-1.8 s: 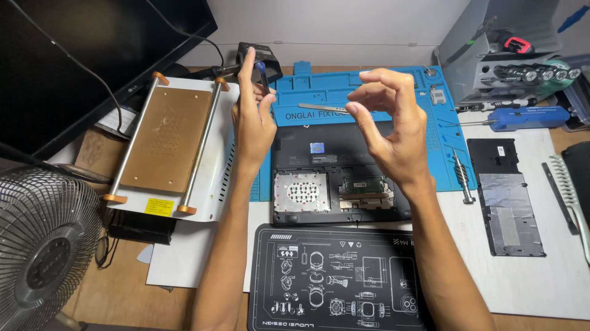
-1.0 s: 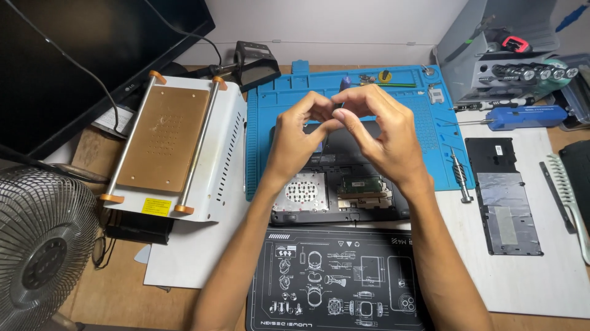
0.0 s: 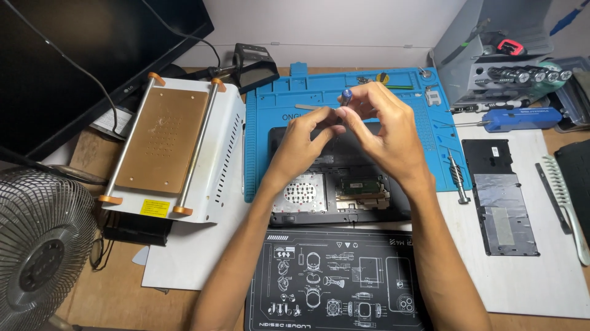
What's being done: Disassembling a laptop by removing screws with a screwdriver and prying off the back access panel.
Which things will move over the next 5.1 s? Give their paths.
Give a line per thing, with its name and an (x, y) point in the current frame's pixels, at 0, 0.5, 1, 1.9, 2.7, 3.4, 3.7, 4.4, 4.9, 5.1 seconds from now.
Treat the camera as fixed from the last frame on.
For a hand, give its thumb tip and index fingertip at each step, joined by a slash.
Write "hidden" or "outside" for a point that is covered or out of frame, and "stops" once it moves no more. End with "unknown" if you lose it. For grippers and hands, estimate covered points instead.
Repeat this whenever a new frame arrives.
black screwdriver with blue cap: (342, 107) (340, 109) (344, 112) (350, 112) (353, 110) (364, 102) stops
left hand: (344, 127)/(349, 122) (350, 131)/(342, 126) (341, 138)/(343, 130) (336, 144)/(338, 136) (336, 137)/(339, 135) (335, 127)/(337, 127) (334, 130)/(331, 127) (335, 134)/(331, 131) (334, 135)/(331, 133) (330, 133)/(330, 132)
right hand: (338, 109)/(343, 103) (337, 112)/(340, 105) (342, 110)/(343, 105) (350, 106)/(347, 99) (353, 103)/(352, 97) (373, 89)/(372, 83) stops

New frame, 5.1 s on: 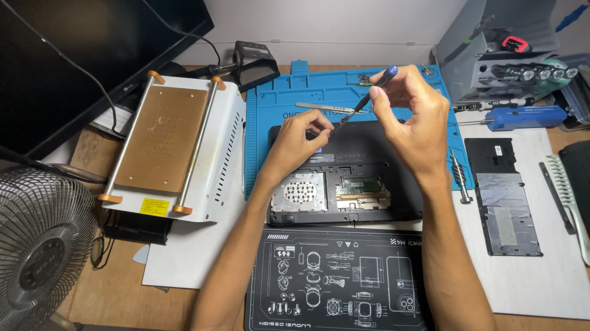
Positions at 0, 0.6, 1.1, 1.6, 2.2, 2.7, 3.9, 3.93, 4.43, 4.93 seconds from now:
black screwdriver with blue cap: (364, 101) (369, 96) (373, 95) (372, 94) (372, 97) (383, 94) (424, 102) (431, 104) (453, 123) (454, 126)
left hand: (330, 133)/(331, 131) (323, 134)/(327, 127) (328, 129)/(337, 122) (328, 131)/(337, 124) (328, 134)/(341, 125) (338, 140)/(344, 128) (337, 133)/(341, 125) (336, 133)/(340, 125) (335, 136)/(340, 131) (350, 144)/(355, 142)
right hand: (374, 88)/(373, 82) (384, 78)/(383, 75) (389, 78)/(390, 78) (389, 77)/(390, 76) (386, 78)/(391, 78) (400, 72)/(404, 72) (440, 87)/(442, 84) (447, 89)/(450, 84) (465, 111)/(472, 106) (467, 117)/(475, 113)

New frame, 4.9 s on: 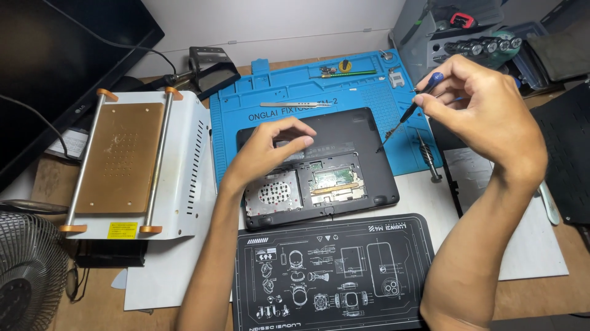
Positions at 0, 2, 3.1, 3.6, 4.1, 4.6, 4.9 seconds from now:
black screwdriver with blue cap: (409, 111) (414, 126) (415, 125) (412, 125) (409, 124) stops
left hand: (311, 141)/(317, 138) outside/(392, 330) (293, 154)/(287, 128) stops
right hand: (420, 100)/(427, 95) (419, 109)/(424, 108) (420, 111)/(424, 105) (425, 116)/(419, 104) (427, 118)/(411, 102) (421, 118)/(410, 106) (412, 122)/(410, 107)

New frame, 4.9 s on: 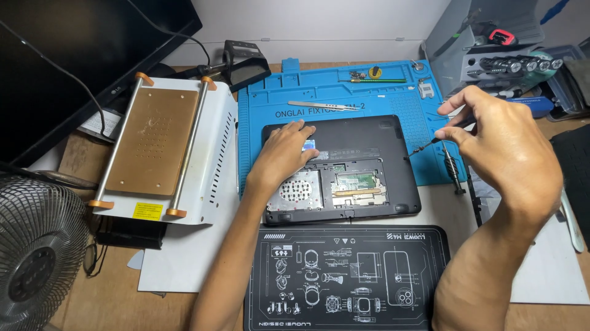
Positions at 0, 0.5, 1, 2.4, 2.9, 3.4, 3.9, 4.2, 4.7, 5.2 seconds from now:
black screwdriver with blue cap: (439, 138) (439, 136) (440, 135) (444, 134) (432, 124) (378, 118) (375, 119) (374, 120) (371, 120) (368, 121)
left hand: (315, 153)/(313, 127) (315, 153)/(313, 126) (315, 156)/(313, 128) (297, 129)/(300, 119) (306, 134)/(310, 122) (336, 143)/(344, 128) (344, 139)/(343, 140) (345, 140)/(342, 143) (339, 136)/(340, 139) (338, 136)/(336, 140)
right hand: (445, 134)/(445, 118) (454, 127)/(446, 112) (444, 127)/(449, 113) (445, 125)/(459, 109) (430, 118)/(440, 99) (384, 114)/(394, 104) (382, 114)/(392, 103) (378, 115)/(387, 107) (374, 118)/(387, 109) (372, 120)/(382, 111)

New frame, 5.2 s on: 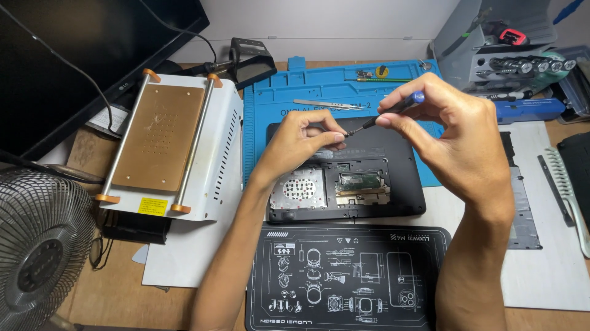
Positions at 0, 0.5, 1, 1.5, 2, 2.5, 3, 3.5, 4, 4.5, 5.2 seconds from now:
black screwdriver with blue cap: (374, 120) (407, 91) (415, 88) (424, 87) (425, 87) (432, 87) (429, 88) (424, 83) (424, 86) (412, 90) (384, 84)
left hand: (343, 135)/(341, 139) (328, 113)/(328, 120) (326, 114)/(329, 119) (327, 115)/(329, 121) (327, 115)/(328, 121) (327, 115)/(328, 122) (328, 118)/(330, 123) (326, 115)/(327, 121) (332, 124)/(330, 126) (337, 131)/(333, 131) (328, 121)/(334, 104)
right hand: (378, 120)/(388, 111) (420, 79)/(442, 74) (431, 75)/(451, 69) (442, 70)/(465, 66) (449, 68)/(470, 66) (455, 66)/(486, 63) (451, 68)/(478, 66) (450, 65)/(483, 52) (453, 65)/(481, 58) (432, 73)/(458, 59) (395, 75)/(408, 58)

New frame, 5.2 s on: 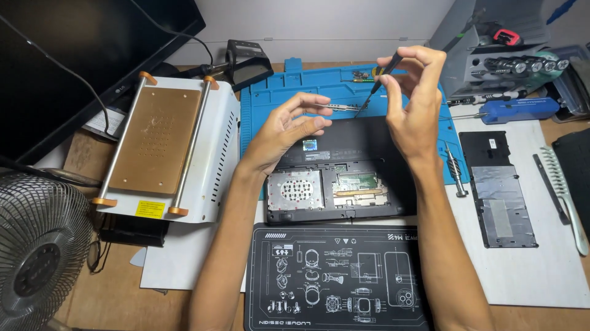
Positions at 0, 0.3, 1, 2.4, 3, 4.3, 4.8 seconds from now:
right hand: (389, 75)/(402, 57) (388, 76)/(401, 58) (383, 77)/(394, 56) (383, 75)/(397, 58) (378, 76)/(395, 63) (382, 78)/(395, 58) (376, 77)/(394, 62)

